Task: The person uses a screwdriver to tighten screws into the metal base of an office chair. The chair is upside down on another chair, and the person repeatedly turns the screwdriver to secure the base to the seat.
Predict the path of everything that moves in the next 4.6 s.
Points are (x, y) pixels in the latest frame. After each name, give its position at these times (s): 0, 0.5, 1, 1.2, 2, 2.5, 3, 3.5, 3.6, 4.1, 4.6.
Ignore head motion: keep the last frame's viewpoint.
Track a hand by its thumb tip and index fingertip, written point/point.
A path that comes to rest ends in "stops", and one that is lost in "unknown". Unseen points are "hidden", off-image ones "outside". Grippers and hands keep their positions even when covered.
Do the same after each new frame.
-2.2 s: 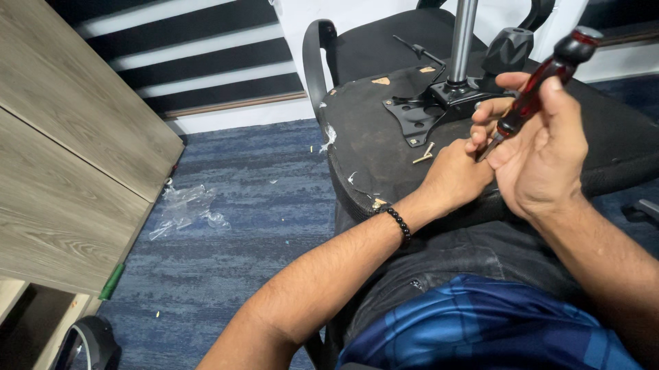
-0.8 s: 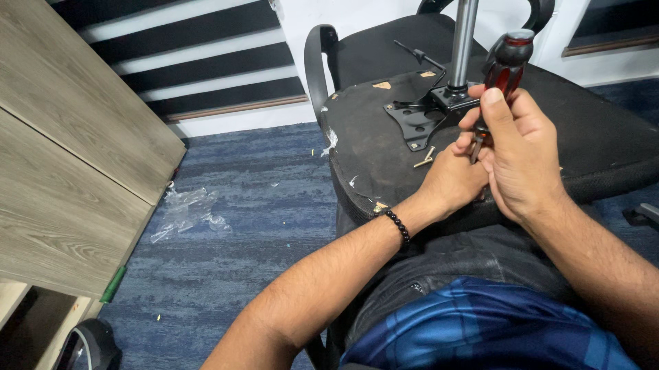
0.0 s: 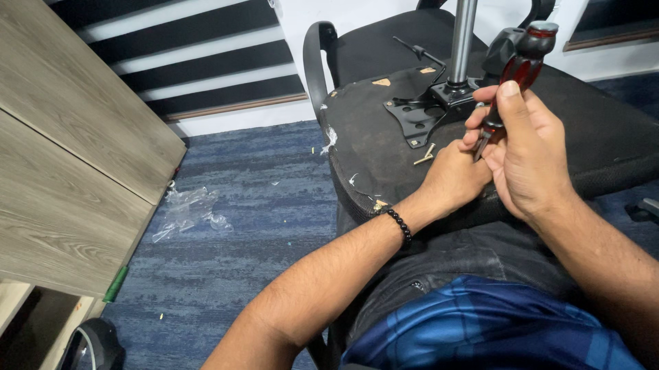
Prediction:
red and black screwdriver: (515, 82) (520, 81) (543, 91) (542, 89) (502, 88) (497, 86) (499, 84) (501, 84) (503, 83) (510, 82) (521, 80)
right hand: (513, 87)/(481, 96) (521, 86)/(485, 98) (516, 90)/(489, 100) (531, 84)/(489, 98) (538, 77)/(479, 96) (504, 88)/(493, 94) (511, 84)/(486, 101) (515, 84)/(488, 101) (517, 84)/(487, 103) (523, 84)/(486, 104) (540, 78)/(494, 102)

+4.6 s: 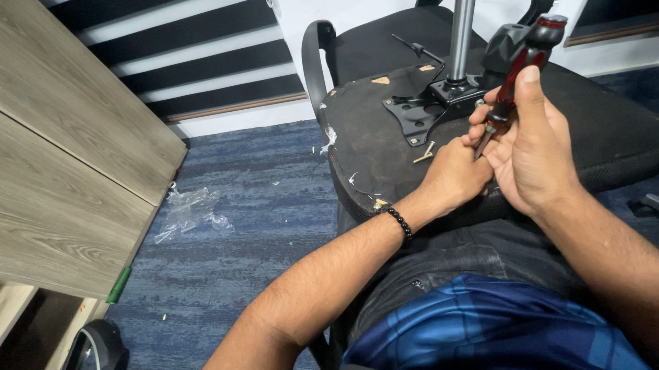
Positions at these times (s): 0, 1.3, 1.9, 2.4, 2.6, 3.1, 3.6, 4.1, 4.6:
red and black screwdriver: (519, 75) (523, 76) (501, 82) (490, 84) (492, 86) (492, 84) (497, 85) (504, 81) (511, 78)
right hand: (538, 73)/(492, 98) (547, 72)/(509, 87) (533, 74)/(496, 84) (522, 71)/(479, 91) (531, 67)/(482, 101) (517, 74)/(484, 92) (536, 71)/(476, 101) (542, 71)/(481, 100) (552, 71)/(485, 101)

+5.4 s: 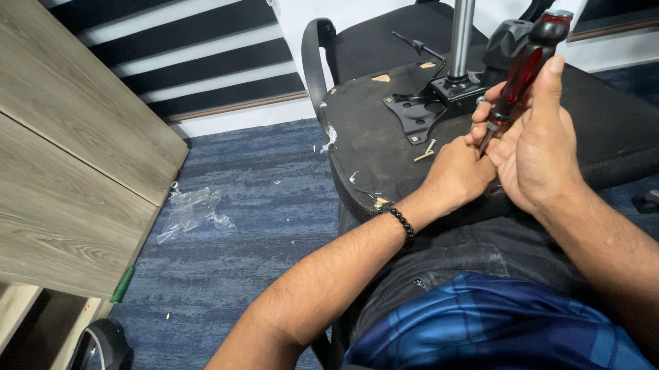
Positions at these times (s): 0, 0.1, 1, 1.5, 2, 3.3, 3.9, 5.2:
red and black screwdriver: (524, 73) (526, 73) (544, 78) (528, 76) (495, 81) (482, 90) (483, 95) (494, 84)
left hand: (500, 155)/(487, 163) (497, 158)/(486, 166) (499, 156)/(486, 171) (501, 152)/(488, 154) (498, 148)/(492, 163) (501, 170)/(494, 148) (500, 161)/(496, 137) (500, 159)/(491, 156)
right hand: (566, 67)/(492, 99) (567, 67)/(494, 98) (594, 74)/(517, 107) (562, 69)/(503, 95) (534, 61)/(474, 94) (532, 50)/(470, 108) (531, 66)/(475, 117) (527, 68)/(479, 105)

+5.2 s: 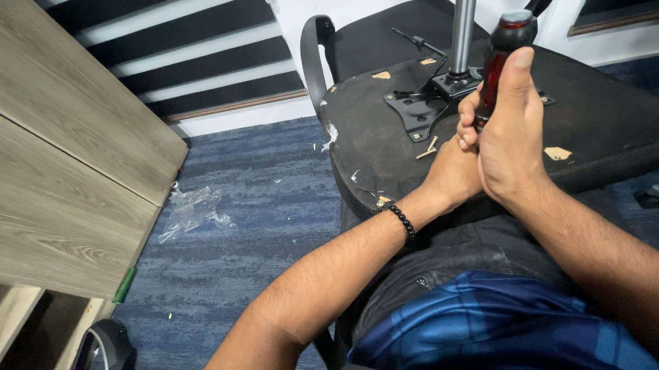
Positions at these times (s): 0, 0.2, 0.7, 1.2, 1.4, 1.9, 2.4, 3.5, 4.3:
red and black screwdriver: (495, 76) (497, 72) (497, 73) (490, 75) (491, 74) (488, 75) (491, 75) (503, 69) (514, 65)
right hand: (529, 59)/(481, 98) (537, 59)/(482, 97) (530, 59)/(485, 88) (533, 58)/(472, 96) (525, 59)/(469, 92) (529, 57)/(470, 96) (520, 59)/(479, 88) (533, 56)/(484, 91) (543, 55)/(492, 89)

